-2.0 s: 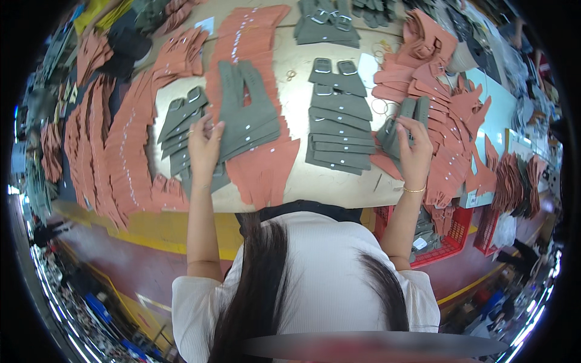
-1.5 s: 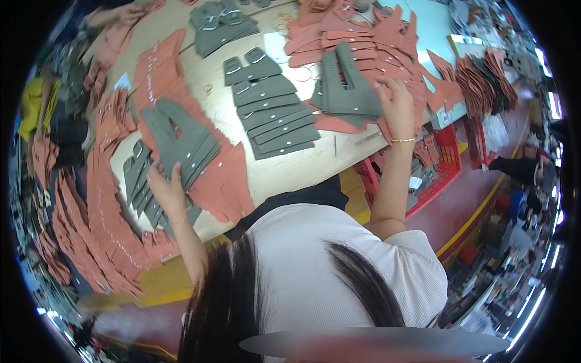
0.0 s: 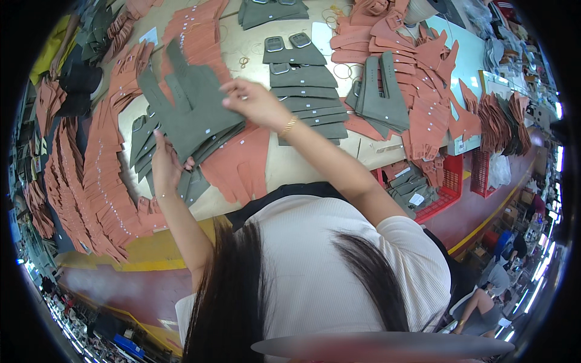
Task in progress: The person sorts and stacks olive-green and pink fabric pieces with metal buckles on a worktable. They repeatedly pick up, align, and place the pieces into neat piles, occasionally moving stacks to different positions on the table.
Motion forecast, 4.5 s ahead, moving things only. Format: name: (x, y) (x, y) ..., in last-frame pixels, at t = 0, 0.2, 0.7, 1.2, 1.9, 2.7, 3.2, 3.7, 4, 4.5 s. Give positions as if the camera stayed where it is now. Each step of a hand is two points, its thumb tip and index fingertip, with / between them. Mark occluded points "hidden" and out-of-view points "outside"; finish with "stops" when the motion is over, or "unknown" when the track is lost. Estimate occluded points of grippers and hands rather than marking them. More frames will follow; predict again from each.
bundle of olive-green fabric pieces: (192, 136) (197, 120) (202, 113) (201, 111) (209, 112) (212, 99) (203, 83) (211, 76) (214, 87) (213, 92)
olive-green buckle piece: hidden hidden hidden (310, 132) (305, 124) (205, 114) (205, 110) stops
olive-green buckle piece: hidden hidden hidden hidden hidden (168, 169) (168, 169) (168, 169) (166, 174) (152, 159)
left hand: (165, 129)/(181, 130) (172, 127)/(187, 132) (182, 128)/(186, 130) (183, 129)/(187, 130) (188, 130)/(193, 129) (196, 120)/(202, 123) (205, 124)/(202, 125) (206, 121)/(205, 118) (210, 118)/(205, 121) (205, 121)/(194, 117)
right hand: (222, 104)/(221, 93) (223, 110)/(223, 100) (313, 78)/(313, 65) (326, 134)/(324, 124) (310, 143)/(311, 141) (228, 131)/(225, 129) (168, 134)/(164, 130) (167, 148)/(163, 145) (171, 169)/(167, 165) (155, 171)/(155, 169)

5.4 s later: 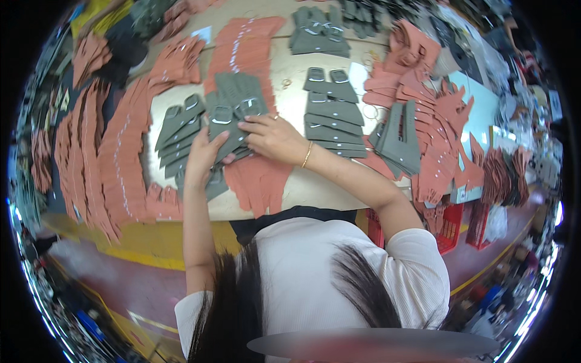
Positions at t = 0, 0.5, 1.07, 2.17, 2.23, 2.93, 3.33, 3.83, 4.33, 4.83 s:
bundle of olive-green fabric pieces: (234, 113) (337, 24) (322, 46) stops
stack of olive-green slotted pieces: hidden (271, 121) (271, 121) (255, 123) (255, 122) (252, 123) (249, 123) (247, 120) (249, 121) (254, 112)
stack of olive-green slotted pieces: (399, 143) (399, 143) (399, 143) (401, 139) (402, 138) (401, 135) (403, 132) (404, 129) (401, 135) (398, 131)
olive-green buckle piece: (233, 123) (329, 25) hidden hidden hidden hidden hidden hidden hidden hidden
left hand: (227, 129)/(226, 126) (316, 27)/(314, 27) (282, 42)/(266, 32) (224, 122)/(215, 119) (224, 121)/(216, 117) (225, 127)/(213, 116) (231, 124)/(218, 117) (230, 120)/(218, 111) (231, 110)/(219, 99) (226, 152)/(211, 148)
right hand: (256, 144)/(256, 140) (363, 158)/(362, 153) (405, 159)/(417, 149) (410, 156)/(422, 151) (411, 155)/(421, 151) (410, 143)/(422, 136) (414, 142)/(424, 138) (412, 138)/(423, 135) (412, 136)/(422, 134) (408, 134)/(420, 127)

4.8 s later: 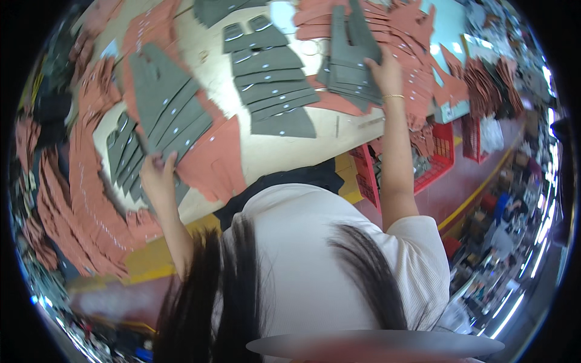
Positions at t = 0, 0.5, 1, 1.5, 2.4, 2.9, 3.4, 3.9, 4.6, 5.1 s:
stack of olive-green slotted pieces: (170, 109) (167, 111) (165, 109) (175, 110) (177, 107) (169, 98) (161, 92) (163, 82) (176, 78) (176, 78)
olive-green slotted piece: hidden hidden hidden hidden hidden hidden (171, 154) (177, 158) (171, 120) (170, 119)
olive-green slotted piece: hidden hidden hidden hidden hidden hidden hidden hidden (361, 66) (430, 49)
left hand: (171, 154)/(158, 155) (171, 156)/(161, 165) (176, 157)/(160, 163) (170, 152)/(166, 159) (165, 149)/(155, 150) (156, 148)/(152, 152) (152, 147)/(148, 140) (153, 189)/(158, 172) (157, 143)/(158, 141) (156, 143)/(160, 136)
right hand: (366, 60)/(377, 48) (364, 57)/(375, 49) (365, 46)/(379, 34) (359, 78)/(363, 68) (212, 121)/(213, 108) (202, 120)/(209, 116) (171, 140)/(171, 120) (165, 134)/(166, 125) (380, 69)/(394, 73) (444, 39)/(450, 44)

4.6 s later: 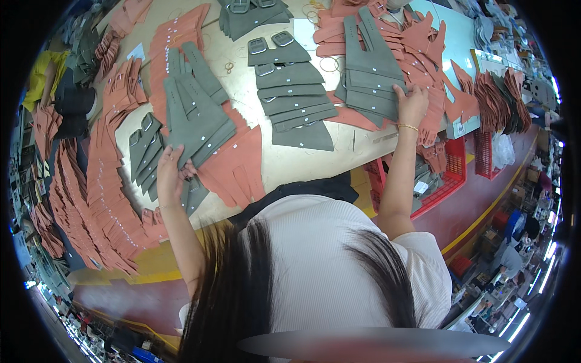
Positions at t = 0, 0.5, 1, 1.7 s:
olive-green slotted piece: (195, 125) (194, 124) (196, 143) (205, 146)
olive-green slotted piece: (377, 83) (440, 66) (185, 102) (194, 122)
left hand: (181, 146)/(181, 145) (180, 146)/(183, 140) (152, 143)/(183, 136) (181, 142)/(183, 140)
right hand: (394, 86)/(408, 90) (452, 55)/(458, 60) (232, 93)/(230, 78) (222, 122)/(222, 109)

